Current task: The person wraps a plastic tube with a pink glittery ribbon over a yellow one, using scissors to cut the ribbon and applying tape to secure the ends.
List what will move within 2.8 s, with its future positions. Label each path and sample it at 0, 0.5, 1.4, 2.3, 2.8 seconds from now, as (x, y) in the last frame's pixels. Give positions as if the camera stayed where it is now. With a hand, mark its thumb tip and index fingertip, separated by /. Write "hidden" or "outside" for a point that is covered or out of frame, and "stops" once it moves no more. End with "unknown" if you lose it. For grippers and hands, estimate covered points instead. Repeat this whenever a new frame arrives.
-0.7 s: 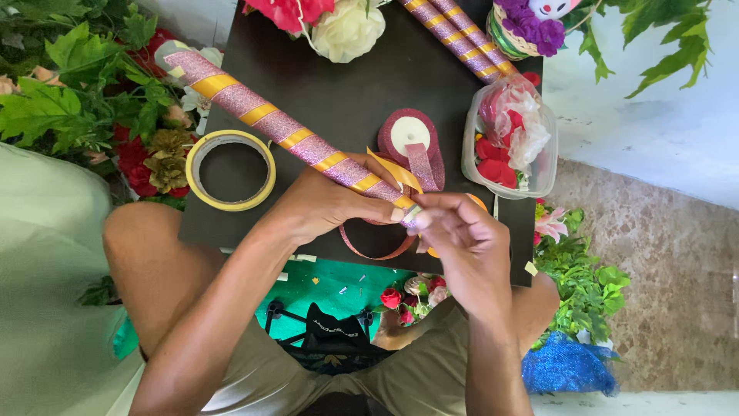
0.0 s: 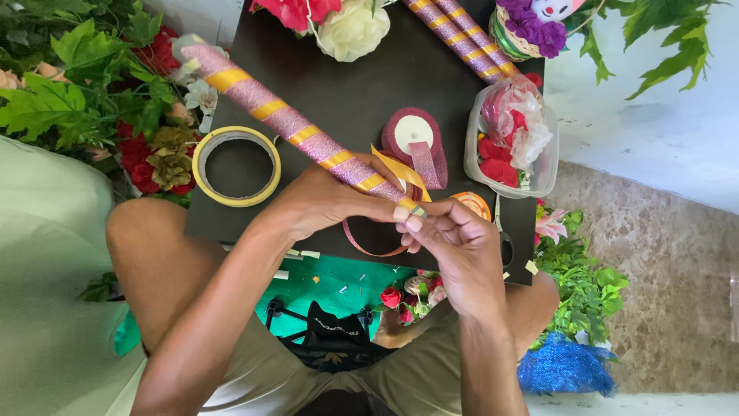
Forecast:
tube wrapped in pink glitter and yellow ribbon: (300, 133) (292, 160) (325, 199) (338, 191) (369, 224)
copper-red glitter ribbon roll: (376, 231) (376, 231) (382, 206) (379, 204) (400, 223)
left hand: (407, 223)/(407, 185) (271, 68)/(299, 134) (389, 158)/(344, 182) (401, 167)/(380, 175) (425, 223)/(423, 220)
right hand: (409, 223)/(409, 210) (390, 263)/(388, 273) (405, 244)/(400, 255) (400, 241)/(407, 254) (433, 154)/(414, 160)

